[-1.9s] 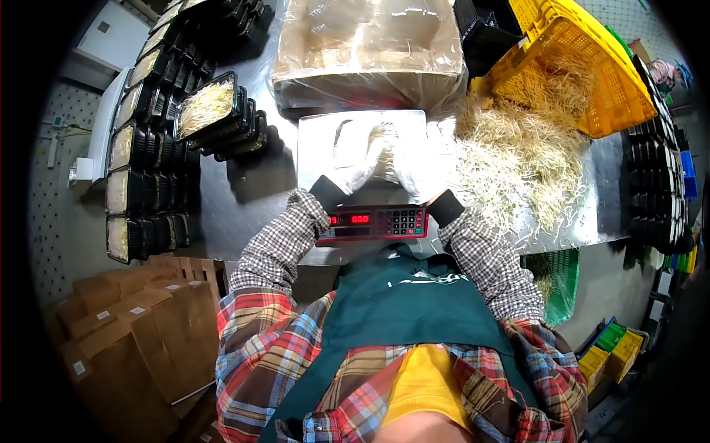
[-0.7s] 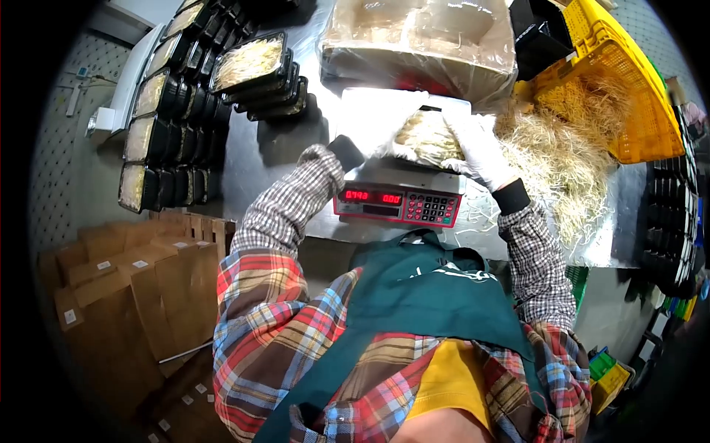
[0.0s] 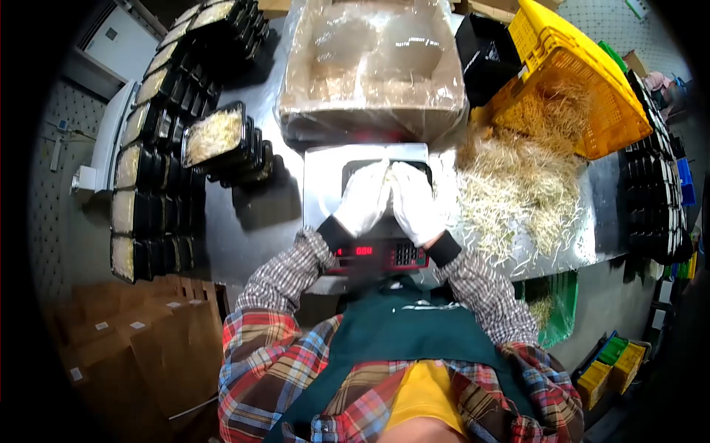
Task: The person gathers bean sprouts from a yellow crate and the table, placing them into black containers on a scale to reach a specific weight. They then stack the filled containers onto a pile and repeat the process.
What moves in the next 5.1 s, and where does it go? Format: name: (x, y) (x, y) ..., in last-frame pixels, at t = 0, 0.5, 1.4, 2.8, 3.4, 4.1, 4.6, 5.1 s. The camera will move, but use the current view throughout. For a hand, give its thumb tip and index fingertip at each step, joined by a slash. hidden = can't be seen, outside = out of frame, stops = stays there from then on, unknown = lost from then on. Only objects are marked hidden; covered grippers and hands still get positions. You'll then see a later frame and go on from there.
clear plastic lid: hidden hidden hidden (390, 179) (392, 185) (395, 191) (389, 193) (385, 195)
left hand: (387, 188)/(388, 164) (398, 51)/(389, 37) (320, 20)/(331, 18) (369, 167)/(370, 158) (387, 182)/(384, 151) (392, 187)/(382, 158) (377, 185)/(371, 160) (348, 174)/(354, 166)
right hand: (393, 186)/(394, 169) (478, 182)/(483, 163) (465, 167)/(467, 144) (437, 168)/(433, 164) (422, 162)/(421, 164) (418, 169)/(416, 167) (417, 202)/(427, 211) (417, 201)/(429, 214)

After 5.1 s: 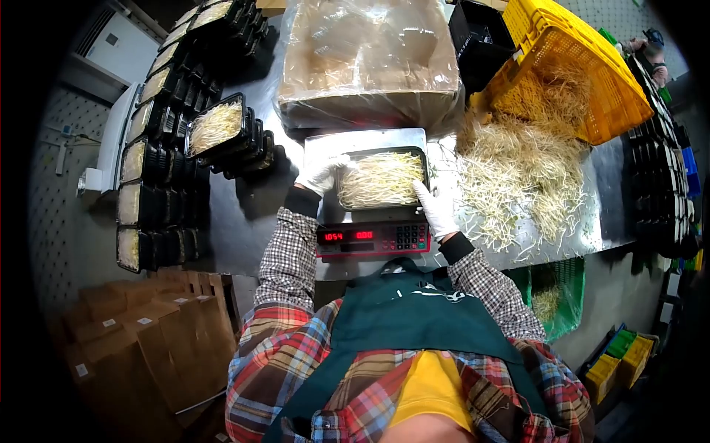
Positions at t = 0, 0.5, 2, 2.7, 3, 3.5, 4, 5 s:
black tray filled with bean sprouts: (383, 181) (383, 183) (207, 111) (209, 120) (215, 113) (230, 118) (214, 47) (208, 42)
clear plastic lid: (383, 177) (382, 171) (204, 109) (207, 117) (212, 110) (225, 115) (212, 45) (207, 41)
stack of filled black sprout trays: (230, 135) (230, 135) (230, 135) (230, 135) (214, 144) (224, 142) (214, 65) (197, 62)
left hand: (346, 158)/(352, 150) (376, 163)/(377, 153) (177, 141)/(175, 140) (205, 101)/(194, 95) (207, 96)/(200, 94) (204, 98)/(188, 90) (204, 30)/(200, 31) (198, 36)/(194, 31)
right hand: (414, 183)/(427, 196) (395, 174)/(407, 142) (404, 185)/(403, 167) (363, 201)/(358, 190) (295, 164)/(292, 160) (262, 146)/(262, 142) (244, 83)/(247, 76) (226, 114)/(233, 111)

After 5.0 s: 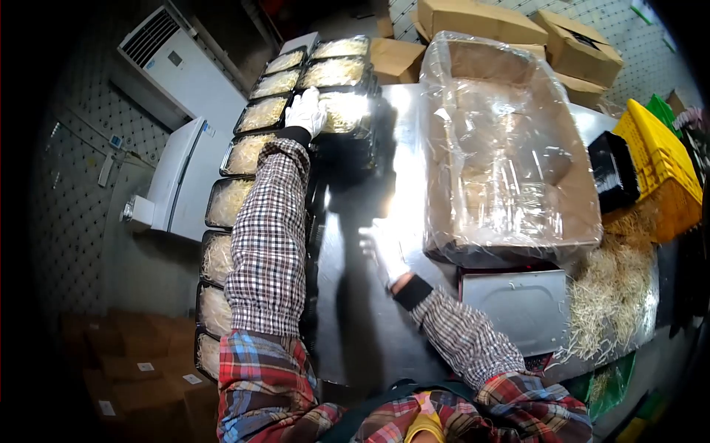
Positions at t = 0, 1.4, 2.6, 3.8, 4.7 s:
black plastic tray: hidden (649, 211) (649, 211) (658, 258) (583, 303)
handful of bean sprouts: hidden (596, 315) (591, 329) (626, 322) (582, 307)
left hand: (323, 102)/(313, 90) (591, 333)/(601, 296) (587, 330)/(584, 323) (647, 284)/(654, 285) (570, 316)/(570, 307)
right hand: (370, 229)/(372, 220) (598, 333)/(613, 298) (603, 340)/(613, 311) (634, 332)/(633, 317) (641, 303)/(646, 287)

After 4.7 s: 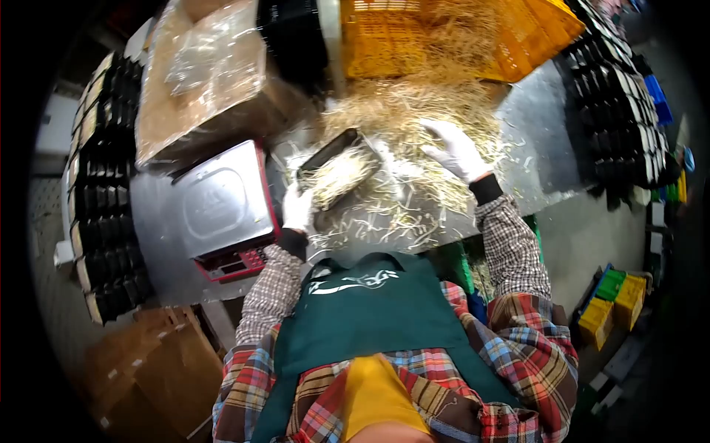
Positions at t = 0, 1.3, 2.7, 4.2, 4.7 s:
black plastic tray: (338, 169) (372, 190) (217, 210) stops
handful of bean sprouts: (341, 174) (370, 191) (216, 211) stops
handful of bean sprouts: hidden hidden (355, 113) (313, 149) (315, 155)
left hand: (310, 189)/(309, 178) (334, 195)/(336, 176) (358, 137)/(330, 92) (304, 189)/(300, 181) (321, 186)/(330, 180)
right hand: (426, 148)/(422, 123) (409, 169)/(424, 137) (377, 124)/(341, 87) (333, 149)/(328, 130) (321, 173)/(329, 122)

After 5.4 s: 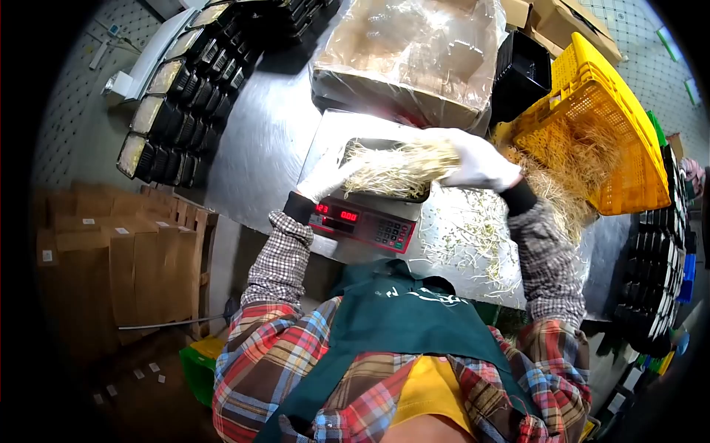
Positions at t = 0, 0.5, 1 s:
handful of bean sprouts: (419, 161) (378, 167) (375, 175)
left hand: (363, 163)/(354, 137) (374, 183)/(377, 140) (384, 158)/(369, 110)
right hand: (439, 178)/(424, 135) (383, 164)/(381, 153) (391, 173)/(392, 132)

